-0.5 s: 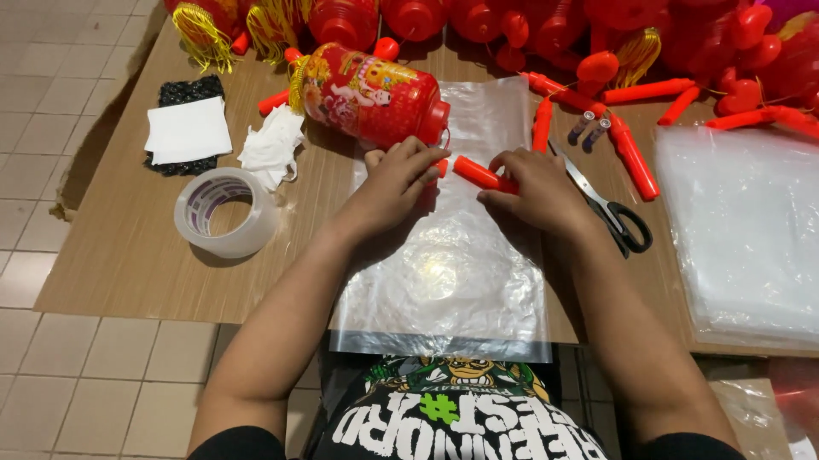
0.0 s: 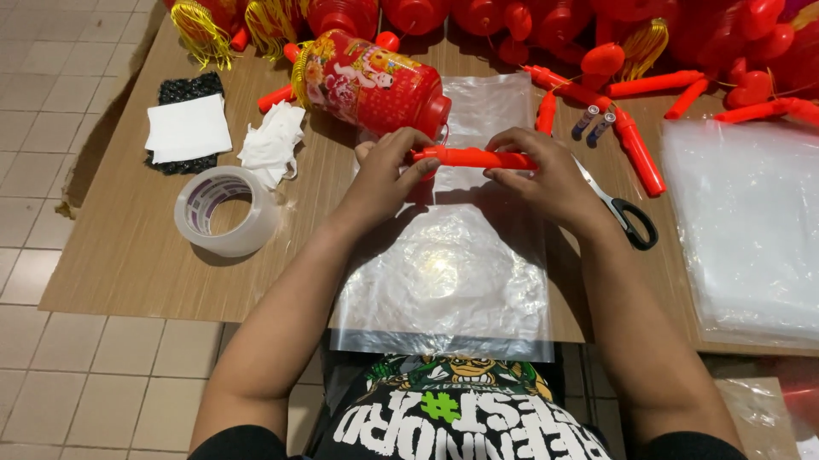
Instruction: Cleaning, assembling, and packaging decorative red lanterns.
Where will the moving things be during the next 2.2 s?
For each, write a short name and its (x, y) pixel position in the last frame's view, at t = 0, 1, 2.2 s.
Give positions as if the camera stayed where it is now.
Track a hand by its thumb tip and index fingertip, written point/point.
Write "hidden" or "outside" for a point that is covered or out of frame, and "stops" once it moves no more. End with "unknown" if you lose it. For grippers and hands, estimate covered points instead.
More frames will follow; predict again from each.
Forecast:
left hand: (440, 161)/(434, 146) (434, 154)/(430, 162) (415, 133)/(417, 159)
right hand: (490, 176)/(486, 149) (487, 176)/(481, 151) (467, 172)/(470, 153)

